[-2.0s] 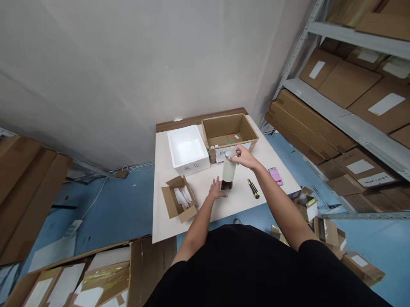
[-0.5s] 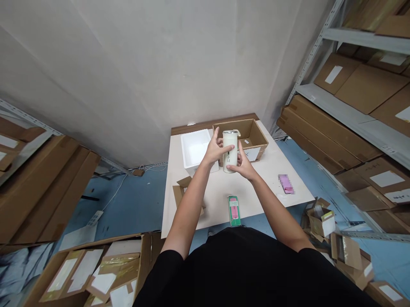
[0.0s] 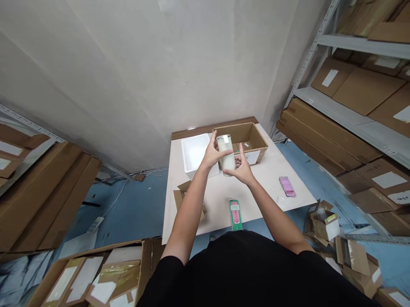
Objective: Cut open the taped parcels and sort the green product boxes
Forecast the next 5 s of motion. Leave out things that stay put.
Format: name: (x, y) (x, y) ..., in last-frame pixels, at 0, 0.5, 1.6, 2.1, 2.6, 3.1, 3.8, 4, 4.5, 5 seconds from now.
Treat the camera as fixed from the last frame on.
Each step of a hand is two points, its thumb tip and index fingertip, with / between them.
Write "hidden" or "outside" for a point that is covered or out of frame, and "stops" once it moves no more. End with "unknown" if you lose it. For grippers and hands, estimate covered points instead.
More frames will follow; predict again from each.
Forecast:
pale cream tumbler: (226, 153) (227, 156) (233, 170) (239, 169) (244, 179) (233, 176) (229, 194) (228, 194) (227, 196) hidden
green product box: (235, 214) (235, 214) (235, 214) (233, 205) (216, 202) (227, 193) stops
left hand: (232, 150)/(215, 130) (231, 150)/(213, 131) (234, 171)/(226, 161) (234, 214)/(238, 206) (234, 198)/(232, 194) (223, 188)/(223, 183) (224, 198)/(223, 193) (220, 197)/(220, 193) (226, 192)/(223, 190) (229, 200)/(224, 190)
right hand: (224, 171)/(242, 144) (224, 170)/(240, 145) (229, 164)/(230, 153) (237, 160)/(242, 152) (243, 171)/(250, 164) (234, 172)/(241, 166) (228, 197)/(227, 189) (230, 196)/(228, 188) (235, 191)/(236, 191) (230, 200)/(233, 193)

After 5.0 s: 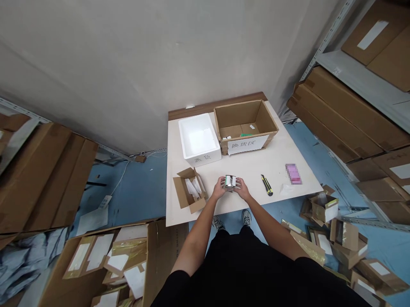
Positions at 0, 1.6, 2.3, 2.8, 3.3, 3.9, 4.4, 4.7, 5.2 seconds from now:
green product box: (230, 183) hidden (251, 135) stops
small open carton with white padding: (192, 189) (192, 189) (191, 192) (201, 186) (202, 169) (323, 170) outside hidden hidden
left hand: (230, 188)/(226, 178) (231, 135)/(222, 122) (181, 179)/(182, 171) (198, 208)/(198, 203) (201, 194)/(203, 191) (313, 191)/(316, 189) outside (380, 216)/(400, 209) (273, 186)/(275, 173)

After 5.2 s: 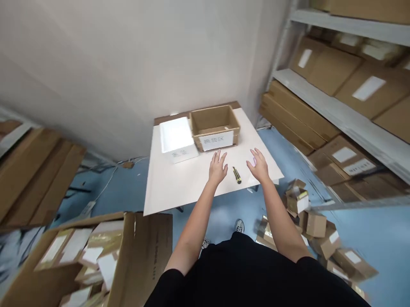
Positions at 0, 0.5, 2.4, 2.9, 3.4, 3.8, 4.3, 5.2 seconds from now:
taped cardboard parcel with white label: (108, 269) (108, 269) (52, 283) (115, 202) (187, 171) (189, 170) (199, 172) (202, 173)
yellow and black utility knife: (237, 175) (237, 175) (237, 175) (237, 175) (237, 175) (236, 175) (235, 175) (197, 167)
left hand: (226, 165)/(227, 154) (112, 220)/(101, 211) (65, 281)/(32, 298) (118, 209)/(97, 205) (189, 186)/(185, 181) (184, 179)/(181, 164) (197, 182)/(189, 168) (203, 182)/(196, 168)
right hand: (248, 162)/(249, 151) (130, 207)/(121, 197) (83, 258)/(72, 248) (137, 197)/(133, 181) (205, 178)/(200, 171) (224, 172)/(223, 163) (234, 178)/(236, 174) (201, 170)/(199, 164)

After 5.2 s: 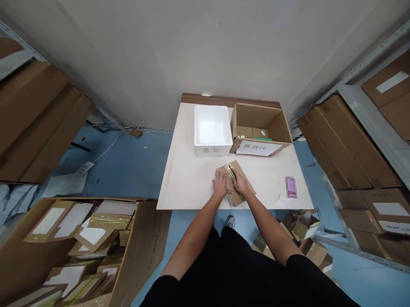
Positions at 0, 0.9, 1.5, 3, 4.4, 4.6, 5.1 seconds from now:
yellow and black utility knife: (232, 174) (234, 178) (240, 189) (253, 171) (257, 190) (257, 191) (257, 187)
left hand: (234, 193)/(226, 172) (234, 192)/(226, 172) (234, 192)/(225, 171) (241, 195)/(242, 180) (240, 198)/(241, 184) stops
right hand: (235, 178)/(232, 169) (233, 186)/(233, 173) (241, 195)/(237, 184) (244, 178)/(253, 166) (254, 189)/(258, 195) (254, 190)/(257, 196) (254, 186)/(260, 193)

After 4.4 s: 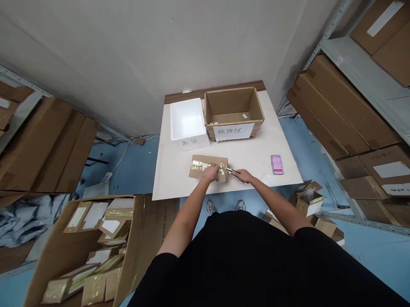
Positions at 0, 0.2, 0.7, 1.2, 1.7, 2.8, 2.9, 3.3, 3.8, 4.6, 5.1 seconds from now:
yellow and black utility knife: (234, 172) (234, 174) (232, 169) (235, 175) (232, 172) (232, 173) (232, 173) (231, 173) (231, 172) (232, 164) (235, 169)
left hand: (218, 182)/(219, 170) (218, 182)/(219, 170) (218, 183)/(220, 169) (219, 184)/(221, 168) (219, 183)/(222, 167) (217, 169)/(217, 156) (218, 168)/(217, 156) (218, 166)/(216, 156) (217, 165)/(217, 156) (208, 166)/(208, 160) (211, 172)/(206, 165)
right hand: (231, 172)/(237, 178) (230, 173)/(236, 179) (230, 169)/(237, 175) (231, 174)/(239, 181) (230, 172)/(237, 178) (232, 169)/(232, 174) (232, 169)/(231, 174) (230, 171)/(231, 175) (226, 173)/(231, 175) (224, 165)/(231, 165) (226, 173)/(235, 170)

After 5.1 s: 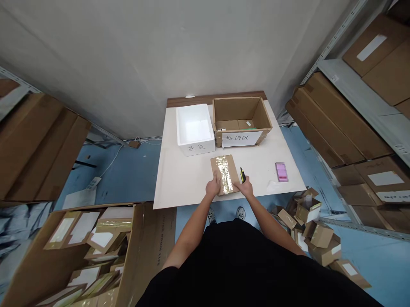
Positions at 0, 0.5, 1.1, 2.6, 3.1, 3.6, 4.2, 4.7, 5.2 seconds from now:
taped cardboard parcel with white label: (225, 174) (220, 170) (218, 175) (218, 175) (219, 175) (219, 174) (217, 174) (222, 173) (200, 169)
yellow and black utility knife: (243, 176) (238, 166) (242, 161) (247, 177) (245, 173) (242, 169) (243, 177) (241, 175) (218, 174)
left hand: (219, 179)/(213, 172) (221, 183)/(226, 172) (234, 186)/(228, 172) (231, 187)/(229, 172) (230, 185)/(230, 172) (231, 185)/(231, 175) (221, 185)/(212, 169) (224, 190)/(218, 174) (198, 181)/(199, 180)
right hand: (234, 180)/(242, 176) (232, 175)/(237, 167) (240, 163)/(241, 160) (246, 178)/(246, 172) unknown

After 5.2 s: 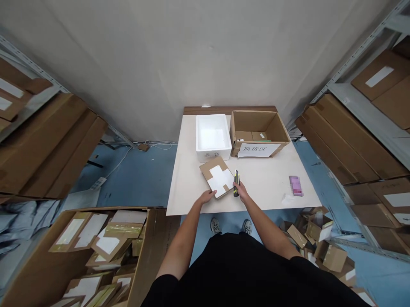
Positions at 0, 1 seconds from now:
taped cardboard parcel with white label: (218, 177) (226, 179)
left hand: (216, 188)/(215, 188) (221, 190)/(220, 170)

